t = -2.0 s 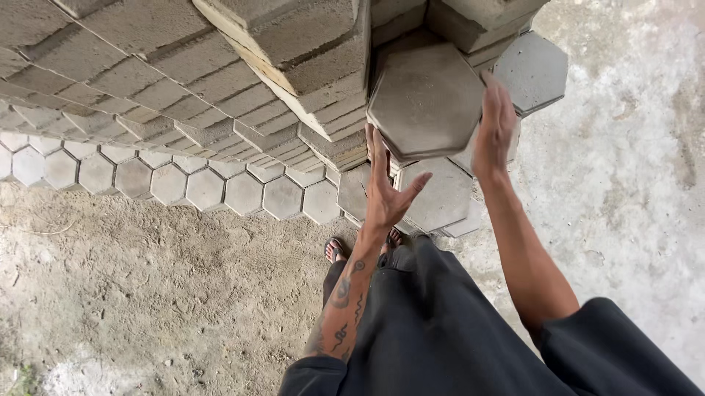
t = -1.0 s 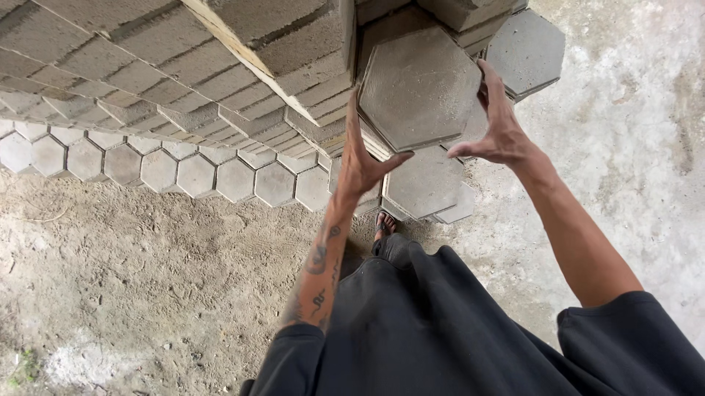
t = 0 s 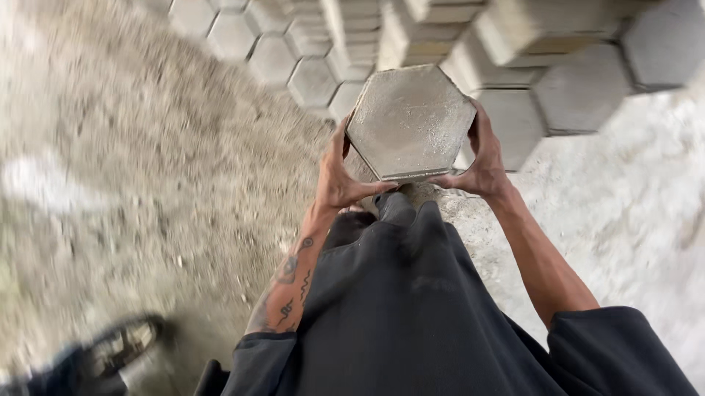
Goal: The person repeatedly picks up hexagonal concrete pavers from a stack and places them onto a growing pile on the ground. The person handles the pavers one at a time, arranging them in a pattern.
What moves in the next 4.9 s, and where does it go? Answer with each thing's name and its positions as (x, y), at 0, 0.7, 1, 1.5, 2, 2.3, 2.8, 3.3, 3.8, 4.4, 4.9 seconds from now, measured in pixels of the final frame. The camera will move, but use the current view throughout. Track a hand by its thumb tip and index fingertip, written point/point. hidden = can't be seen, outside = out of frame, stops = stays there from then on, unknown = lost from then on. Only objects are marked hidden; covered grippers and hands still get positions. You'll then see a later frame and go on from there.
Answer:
gray hexagonal concrete paver: (411, 121) (276, 255) (281, 248) (343, 204) (393, 128) (399, 122) (401, 123) (422, 99) (419, 101) (418, 107) (418, 107)
left hand: (394, 187)/(346, 112) (261, 268)/(260, 279) (264, 261)/(262, 270) (328, 198)/(313, 210) (361, 106)/(361, 111) (378, 94)/(380, 96) (370, 113)/(375, 100) (386, 90)/(395, 73) (390, 92)/(395, 75) (386, 110)/(389, 108) (471, 56)/(479, 47)
right hand: (425, 186)/(468, 97) (265, 257)/(290, 239) (272, 250)/(302, 223) (342, 198)/(374, 195) (386, 163)/(434, 143) (380, 148)/(428, 139) (375, 147)/(406, 150) (394, 122)/(421, 122) (394, 127)/(419, 126) (411, 123)/(431, 129) outside/(655, 15)

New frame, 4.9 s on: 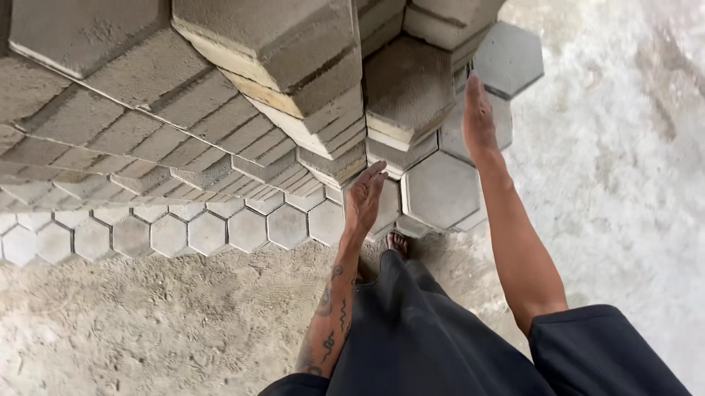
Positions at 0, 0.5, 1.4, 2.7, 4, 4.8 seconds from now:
gray hexagonal concrete paver: (410, 84) (418, 108) (426, 119) outside (371, 270) (369, 238)
left hand: (382, 174)/(383, 161) (403, 152)/(378, 135) (425, 174)/(374, 126) outside (336, 273)/(340, 263) (358, 277)/(334, 246)
right hand: (471, 78)/(474, 77) (438, 121)/(458, 121) (450, 168)/(468, 88) outside/(334, 394) (388, 310)/(412, 253) (367, 280)/(399, 264)

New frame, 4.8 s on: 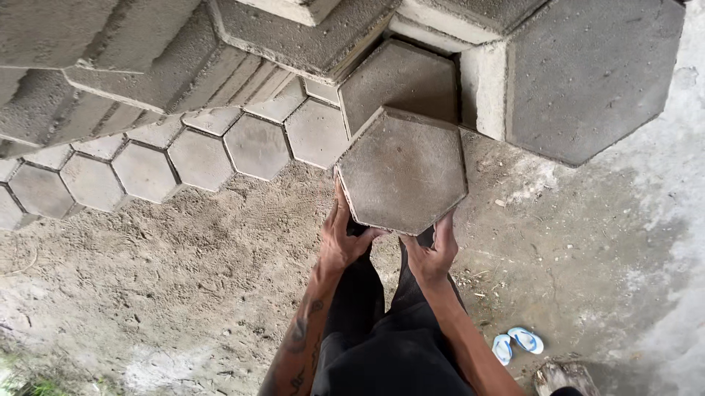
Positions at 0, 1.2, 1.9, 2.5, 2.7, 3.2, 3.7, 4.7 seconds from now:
gray hexagonal concrete paver: (402, 171) (411, 101) (404, 111) stops
left hand: (387, 234)/(337, 188) (381, 169)/(340, 115) (438, 185)/(398, 138) (548, 90)/(455, 28) (585, 48)/outside (605, 144)/outside (555, 162)/(436, 20) outside
right hand: (399, 231)/(452, 204) (401, 172)/(455, 139) outside outside outside outside (630, 123)/outside outside/(350, 394)

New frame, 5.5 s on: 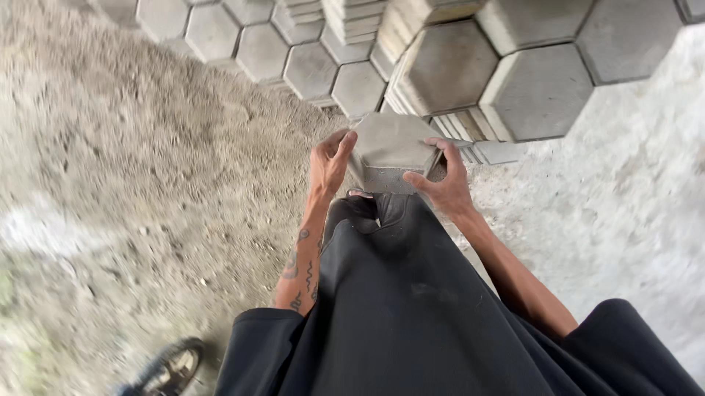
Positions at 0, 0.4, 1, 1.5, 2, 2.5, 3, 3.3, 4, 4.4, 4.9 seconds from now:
gray hexagonal concrete paver: (394, 151) (453, 93) (435, 97) (459, 61) (461, 57) (454, 58) stops
left hand: (355, 136)/(356, 137) (425, 50)/(430, 53) (405, 81)/(408, 86) (414, 52)/(422, 24) (419, 45)/(426, 21) (426, 32)/(431, 19) unknown
right hand: (403, 174)/(428, 137) (434, 139)/(476, 125) (404, 141)/(457, 142) (428, 99)/(479, 101) (439, 90)/(483, 97) (465, 88)/(504, 98) unknown

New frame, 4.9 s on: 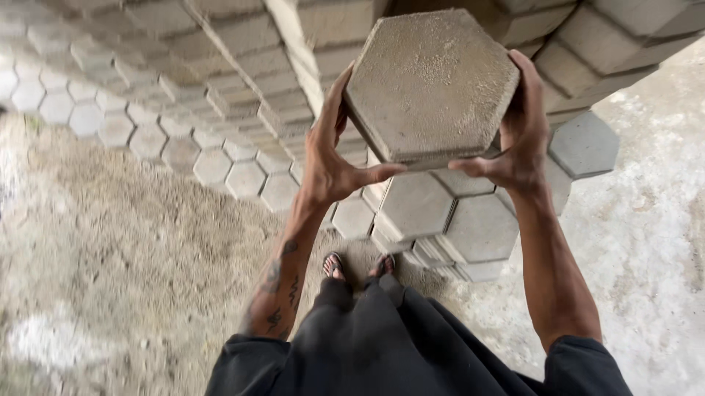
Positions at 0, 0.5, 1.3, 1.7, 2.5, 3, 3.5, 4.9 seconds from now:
gray-beige hexagonal concrete paver: (431, 87) (315, 242) (279, 343) (292, 311) (327, 233) (336, 227) (334, 230) (347, 222)
left hand: (404, 173)/(346, 71) (289, 317)/(231, 284) (234, 372)/(234, 383) (255, 318)/(253, 326) (299, 212)/(301, 218) (314, 208)/(317, 207) (314, 218)/(310, 222) (329, 210)/(336, 199)
right hand: (456, 168)/(514, 55) (308, 305)/(303, 225) (241, 358)/(266, 339) (265, 309)/(283, 305) (314, 225)/(341, 214) (323, 239)/(352, 222) (339, 240)/(345, 245) (333, 236)/(350, 222)

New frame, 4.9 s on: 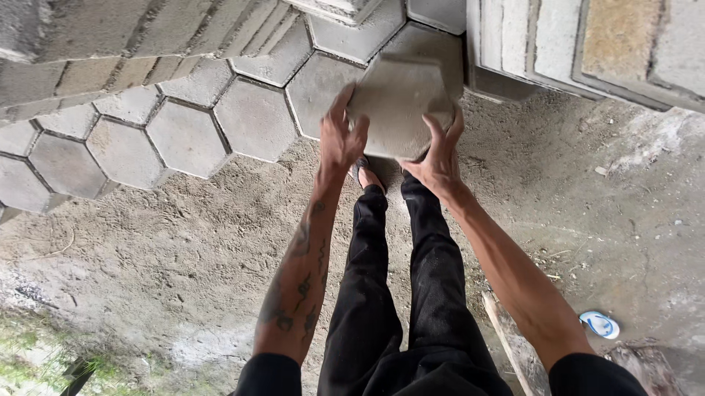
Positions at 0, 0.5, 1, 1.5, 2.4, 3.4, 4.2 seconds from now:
gray-beige hexagonal concrete paver: (401, 107) (420, 59) (417, 43) (417, 42) (415, 42) (474, 102) (474, 102)
left hand: (366, 122)/(360, 84) (381, 94)/(371, 75) (374, 78)/(367, 61) (373, 82)/(378, 82) (372, 106)/(363, 77) (394, 281)/(398, 248) unknown
right hand: (395, 155)/(423, 115) (408, 113)/(442, 88) (402, 94)/(451, 68) (440, 91)/(454, 88) (460, 81)/(459, 75) (526, 327)/(493, 272) unknown

